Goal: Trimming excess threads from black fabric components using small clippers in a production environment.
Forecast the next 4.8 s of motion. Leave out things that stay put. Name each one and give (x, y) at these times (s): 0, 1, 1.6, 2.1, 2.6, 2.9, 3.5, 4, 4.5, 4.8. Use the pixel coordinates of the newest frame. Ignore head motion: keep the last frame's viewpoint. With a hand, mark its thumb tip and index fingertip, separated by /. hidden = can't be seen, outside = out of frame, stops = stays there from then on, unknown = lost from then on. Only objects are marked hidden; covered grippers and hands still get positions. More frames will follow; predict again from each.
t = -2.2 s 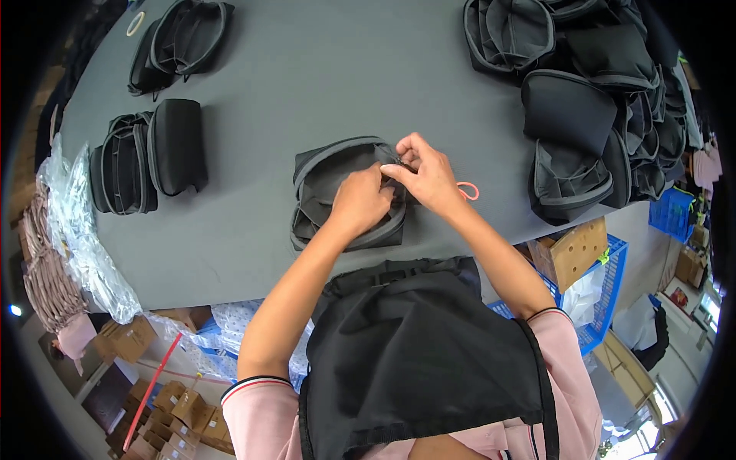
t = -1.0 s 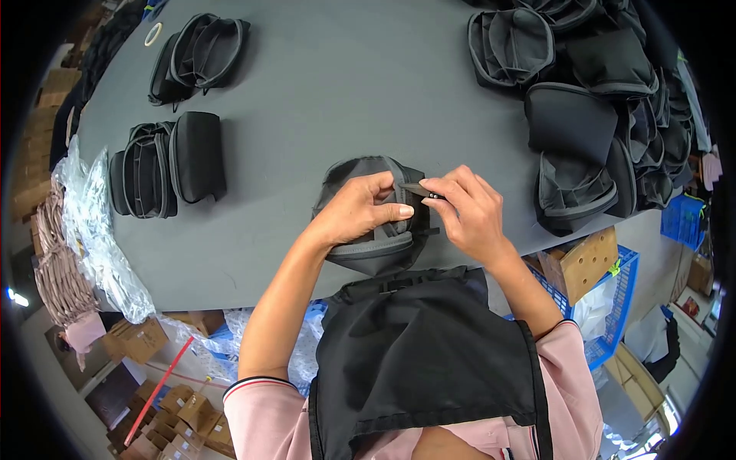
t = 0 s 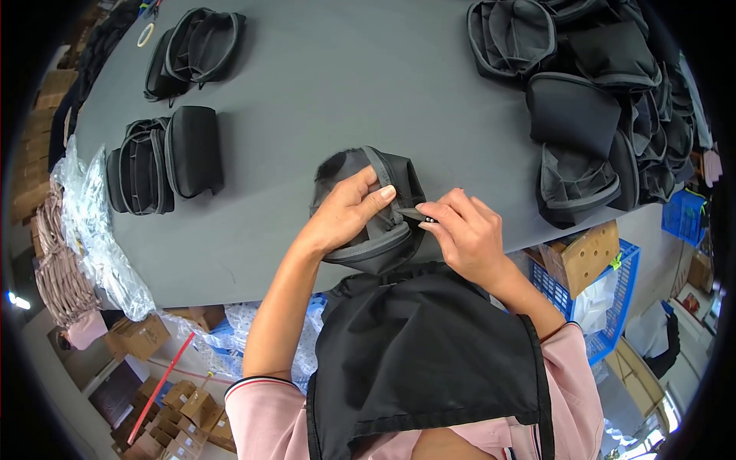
black zippered fabric pouch: (367, 209) (155, 83) (121, 108) stops
black zippered fabric pouch: (573, 114) (573, 114) (561, 105) (550, 108) (400, 155) (385, 187) (367, 174) (364, 195) (381, 197) (378, 196)
small thread clippers with orange loop: (425, 217) (520, 206) (602, 111) (595, 120) (432, 223) (468, 230) (441, 178) (437, 221) (459, 211) (469, 219)
left hand: (394, 191)/(400, 177) (128, 132)/(128, 121) (252, 99)/(230, 71) (385, 131)/(384, 89) (378, 180)/(380, 174) (360, 190)/(355, 184) (393, 214)/(383, 170) (389, 203)/(381, 226) (426, 227)/(395, 237) (433, 229)/(399, 230)
right hand: (429, 226)/(428, 209) (494, 204)/(494, 199) (604, 116)/(605, 97) (567, 100)/(570, 81) (439, 227)/(428, 213) (455, 214)/(448, 204) (417, 179)/(412, 182) (404, 240)/(409, 230) (434, 217)/(437, 221) (443, 216)/(442, 221)

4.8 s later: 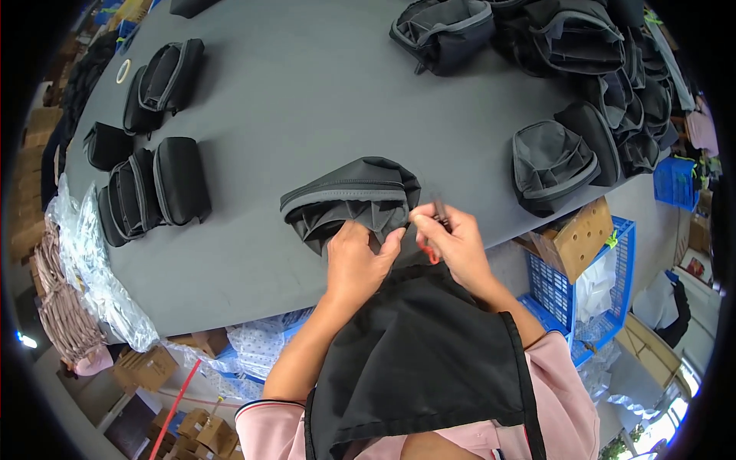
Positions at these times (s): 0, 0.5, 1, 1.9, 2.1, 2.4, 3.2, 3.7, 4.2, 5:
black zippered fabric pouch: (353, 207) (344, 208) (340, 206) (329, 201) (329, 201) (329, 199) (334, 195) (332, 198) (337, 216) (357, 230)
small thread clippers with orange loop: (442, 220) (424, 198) (417, 202) (410, 199) (405, 200) (402, 197) (412, 219) (415, 213) (387, 201) (416, 247)
left hand: (407, 233)/(375, 238) (396, 233)/(365, 250) (393, 222)/(370, 238) (386, 207)/(360, 228) (387, 208)/(360, 228) (385, 206)/(359, 226) (382, 187)/(368, 204) (379, 193)/(365, 209) (352, 241)/(338, 214) (387, 268)/(385, 248)
right hand: (414, 219)/(415, 224) (403, 204)/(400, 209) (398, 198)/(406, 193) (409, 207)/(411, 188) (407, 206)/(407, 188) (405, 206)/(407, 190) (417, 229)/(416, 213) (408, 221)/(408, 200) (374, 215)/(375, 206) (418, 256)/(417, 241)

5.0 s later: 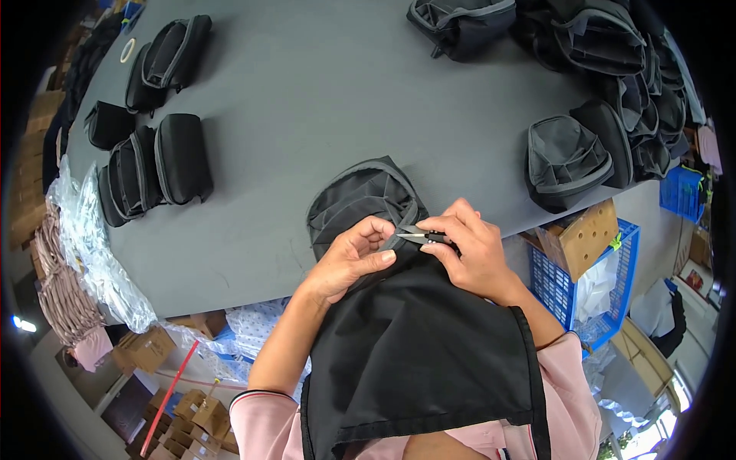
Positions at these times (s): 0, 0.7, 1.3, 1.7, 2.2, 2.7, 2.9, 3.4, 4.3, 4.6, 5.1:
black zippered fabric pouch: (366, 215) (357, 227) (359, 230) (360, 228) (359, 229) (360, 231) (360, 229) (334, 203) (321, 226) (321, 228) (323, 214)
small thread clippers with orange loop: (427, 236) (438, 233) (423, 241) (430, 243) (431, 242) (429, 240) (426, 242) (386, 204) (408, 221) (395, 215) (406, 211)
left hand: (395, 256)/(394, 235) (384, 253)/(390, 249) (383, 255)/(388, 252) (385, 250)/(381, 258) (386, 251)/(374, 262) (388, 255)/(367, 267) (390, 253)/(372, 265) (321, 164)/(342, 159) (357, 183)/(341, 185) (357, 183)/(342, 186) (346, 163)/(337, 169)
right hand: (428, 245)/(428, 229) (432, 242)/(429, 225) (422, 251)/(422, 234) (431, 251)/(434, 234) (431, 249)/(431, 234) (431, 251)/(431, 234) (430, 249)/(427, 235) (370, 208)/(382, 181) (398, 226)/(402, 210) (388, 225)/(387, 210) (386, 216)/(392, 199)

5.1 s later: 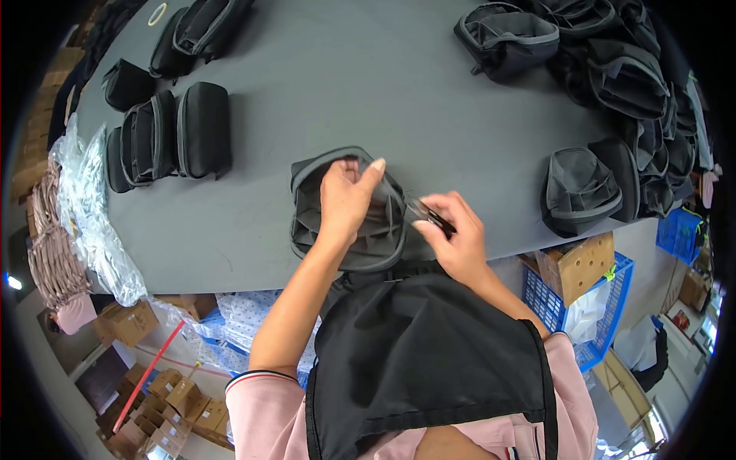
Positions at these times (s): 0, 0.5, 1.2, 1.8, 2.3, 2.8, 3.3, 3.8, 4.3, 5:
black zippered fabric pouch: (347, 209) (347, 201) (340, 195) (342, 197) (343, 198) (342, 193) (342, 199) (341, 197) (350, 190) (365, 194)
small thread clippers with orange loop: (434, 217) (418, 177) (410, 177) (421, 192) (409, 195) (410, 193) (404, 196) (423, 190) (405, 141) (455, 144)
left hand: (380, 162)/(367, 167) (406, 212)/(368, 186) (376, 177)/(357, 179) (382, 184)/(365, 176) (379, 185)/(367, 177) (379, 181)/(367, 173) (381, 185)/(370, 176) (397, 181)/(368, 175) (410, 188)/(390, 172) (402, 175)/(395, 174)
right hand: (414, 220)/(422, 204) (398, 182)/(401, 182) (391, 190)/(392, 188) (420, 200)/(418, 183) (422, 200)/(411, 186) (423, 203)/(414, 188) (422, 205)/(408, 193) (429, 200)/(427, 190) (387, 150)/(402, 140) (428, 134)/(429, 135)

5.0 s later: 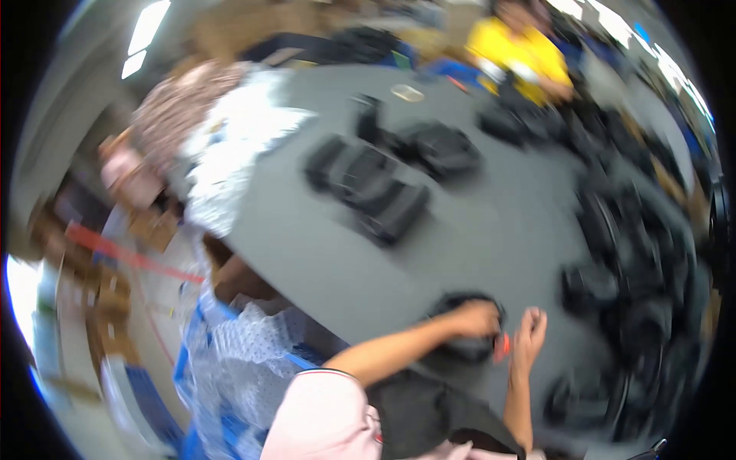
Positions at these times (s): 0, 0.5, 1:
black zippered fabric pouch: (462, 328) (485, 337) (489, 336)
small thread clippers with orange loop: (532, 325) (511, 362) (500, 352)
left hand: (492, 330)/(486, 328) (489, 314)/(490, 319) (489, 308)/(480, 319)
right hand: (524, 313)/(523, 315) (507, 363)/(519, 354) (497, 359)/(508, 349)

